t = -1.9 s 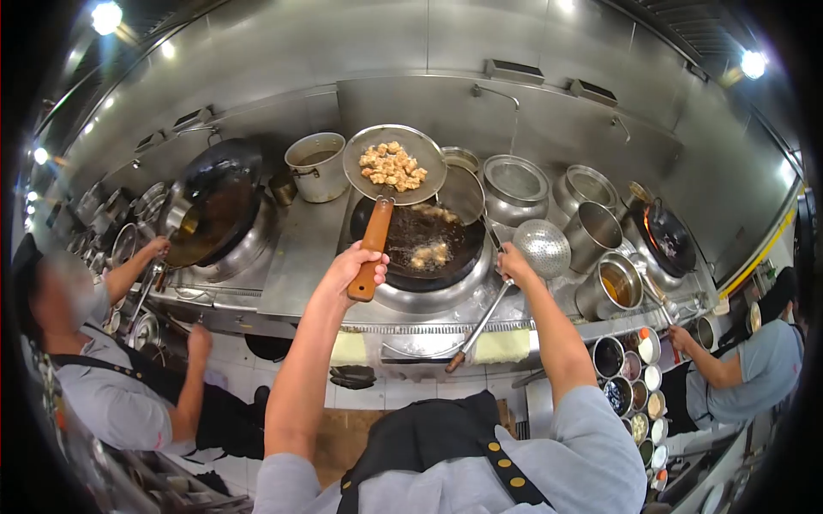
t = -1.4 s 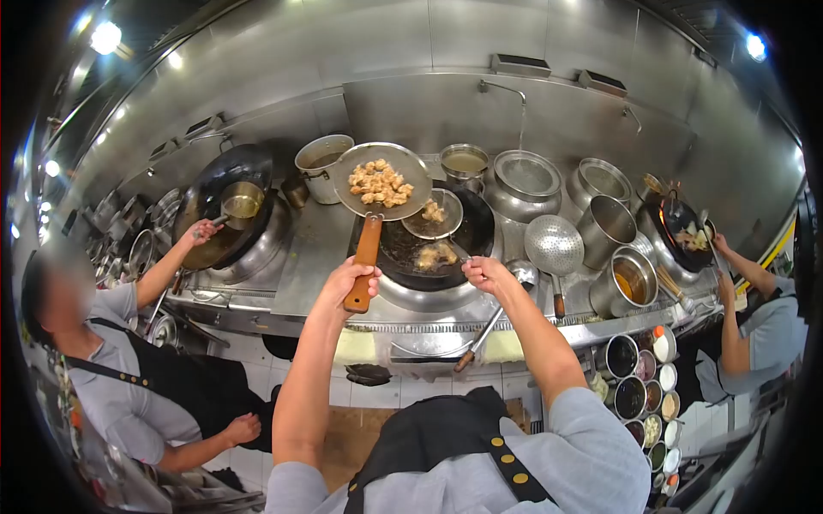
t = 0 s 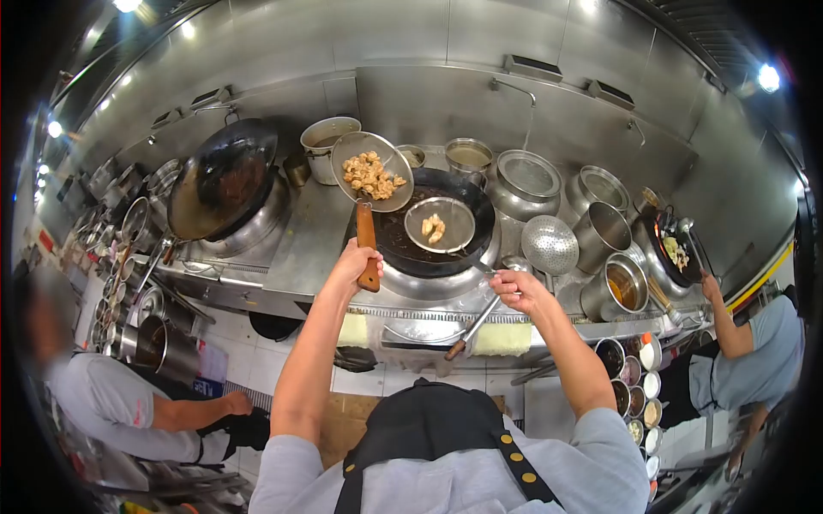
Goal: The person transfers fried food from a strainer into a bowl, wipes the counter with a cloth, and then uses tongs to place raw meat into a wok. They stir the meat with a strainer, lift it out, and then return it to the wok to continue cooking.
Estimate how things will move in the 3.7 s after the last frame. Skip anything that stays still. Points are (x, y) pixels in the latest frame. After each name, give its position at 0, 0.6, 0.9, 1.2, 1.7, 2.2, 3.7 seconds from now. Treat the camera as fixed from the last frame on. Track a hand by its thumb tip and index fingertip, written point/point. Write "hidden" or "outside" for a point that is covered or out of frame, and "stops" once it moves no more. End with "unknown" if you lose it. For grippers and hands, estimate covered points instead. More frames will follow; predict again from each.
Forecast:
large mesh strainer with wooden handle: (369, 189) (436, 216) (450, 209) (457, 205) (454, 214) (452, 201) (427, 188)
small fine-mesh skimmer: (440, 226) (515, 166) (549, 197) (622, 223) stops
long steel ladle: (489, 308) (489, 308) (489, 308) (489, 308) (489, 308) (489, 308) (475, 224)
golden fried meat pieces: (370, 176) (444, 207) (460, 198) (467, 193) (460, 201) (458, 188) (440, 169)
left hand: (376, 249)/(371, 240) (421, 274)/(421, 268) (427, 274)/(426, 266) (431, 275)/(432, 266) (427, 278)/(429, 271) (411, 274)/(412, 265) (398, 272)/(399, 257)
right hand: (498, 271)/(498, 275) (535, 252)/(540, 239) (565, 264)/(567, 261) (606, 248)/(605, 249) (491, 359)/(488, 360) (472, 362)/(475, 361) (476, 270)/(473, 266)

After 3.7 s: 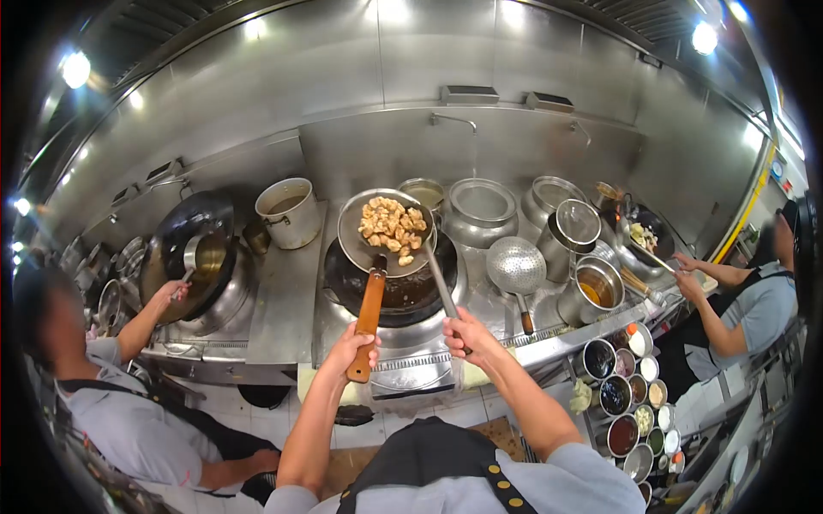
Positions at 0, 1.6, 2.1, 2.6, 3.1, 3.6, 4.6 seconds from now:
large mesh strainer with wooden handle: (383, 247) hidden hidden hidden (405, 281) (381, 272) (384, 248)
long steel ladle: (436, 272) hidden hidden hidden (561, 379) (414, 287) (421, 288)
golden fried meat pieces: (392, 226) hidden hidden hidden (409, 258) (409, 237) (415, 248)

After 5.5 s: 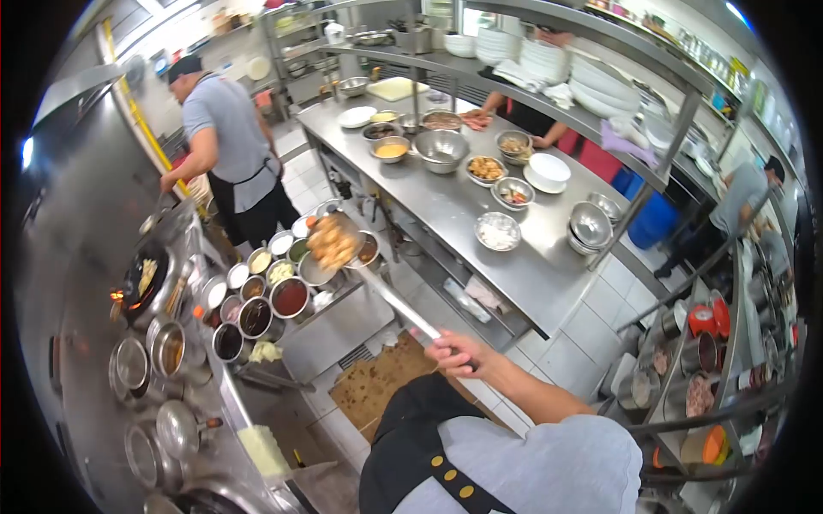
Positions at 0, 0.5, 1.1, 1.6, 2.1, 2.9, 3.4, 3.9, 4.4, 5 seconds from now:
large mesh strainer with wooden handle: hidden hidden outside outside (126, 434) (133, 370) stops
long steel ladle: hidden hidden (352, 291) (237, 453) (253, 449) stops
steel bowl of floured raw meat: (498, 231) (498, 231) (498, 231) (498, 231) (498, 231) (498, 231) (498, 231) (492, 232) (362, 325) outside

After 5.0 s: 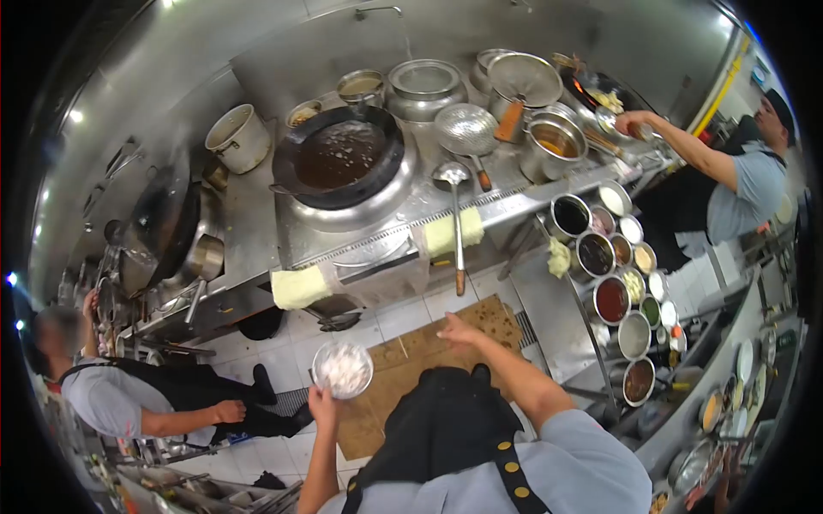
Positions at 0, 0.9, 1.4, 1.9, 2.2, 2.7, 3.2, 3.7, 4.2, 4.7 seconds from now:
steel bowl of floured raw meat: (342, 369) (427, 295) (582, 336) (594, 341) (583, 346) (460, 366) (314, 366) (288, 343) (312, 330) (334, 312)
black-handled metal tongs: hidden hidden (657, 398) (664, 387) (665, 379) (582, 406) (621, 248) (492, 94) (566, 92) (564, 131)
left hand: (327, 386)/(326, 389) (406, 314)/(407, 305) (579, 343)/(576, 335) (597, 345)/(590, 343) (576, 358)/(574, 350) (436, 389)/(436, 390) (308, 393)/(308, 389) (289, 372)/(285, 366) (308, 356)/(306, 350) (332, 337)/(326, 332)
right hand: (441, 327)/(447, 309) (487, 370)/(489, 358) (633, 406)/(642, 412) (661, 387)/(661, 393) (656, 388)/(655, 393) (585, 408)/(592, 408) (619, 272)/(624, 255) (498, 128)/(495, 121) (579, 114)/(592, 106) (579, 149)/(588, 144)

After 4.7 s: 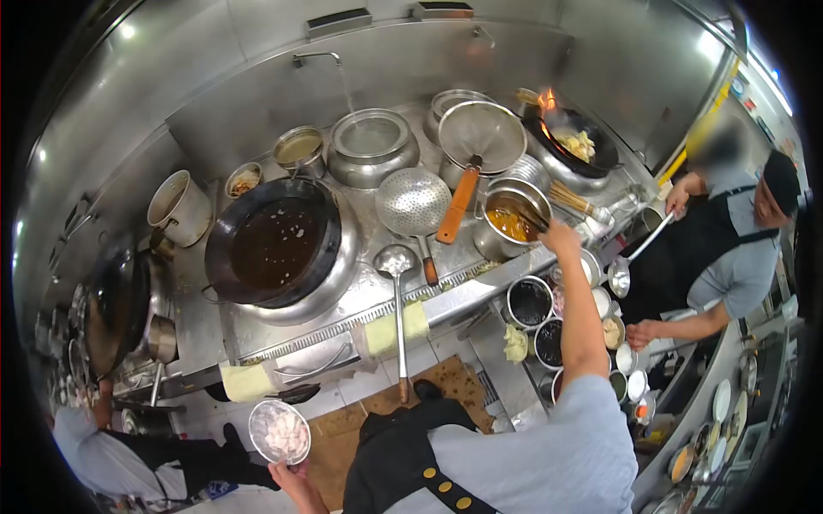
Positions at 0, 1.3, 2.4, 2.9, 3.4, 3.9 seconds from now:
steel bowl of floured raw meat: (279, 432) (226, 457) (271, 484) (265, 501) outside (271, 472)
black-handled metal tongs: (525, 213) (228, 461) (274, 244) (227, 443) outside (214, 390)
left hand: (280, 455)/(275, 448) (227, 474)/(232, 479) (280, 506)/(278, 501) outside outside (277, 494)/(279, 491)
right hand: (542, 235)/(552, 227) (251, 441)/(223, 437) (295, 237)/(284, 219) (251, 420)/(216, 415) outside (269, 378)/(223, 357)

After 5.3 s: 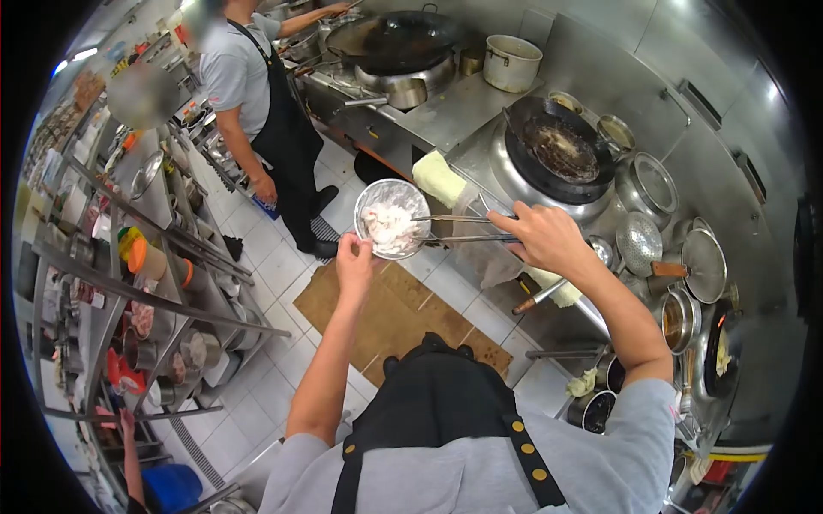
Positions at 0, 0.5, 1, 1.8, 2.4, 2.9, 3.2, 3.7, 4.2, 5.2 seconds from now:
steel bowl of floured raw meat: (392, 218) (436, 207) (457, 217) (380, 223) (403, 236) (374, 242) (386, 214) (430, 215) (432, 221) (395, 217)
black-handled metal tongs: (467, 229) (535, 180) (627, 151) (464, 188) (590, 139) (577, 128) (476, 179) (525, 156) (586, 150) (471, 169)
left hand: (368, 235)/(363, 243) (409, 218)/(404, 226) (434, 230)/(433, 233) (359, 241)/(356, 247) (376, 250)/(376, 255) (349, 259)/(349, 261) (362, 230)/(359, 235) (403, 225)/(398, 230) (405, 236)/(403, 241) (376, 232)/(371, 240)
right hand: (513, 242)/(498, 213) (580, 209)/(573, 177) (654, 183)/(653, 157) (516, 201)/(499, 168) (623, 165)/(619, 138) (589, 155)/(600, 137) (532, 194)/(516, 160) (578, 185)/(568, 150) (609, 168)/(609, 149) (529, 193)/(512, 159)

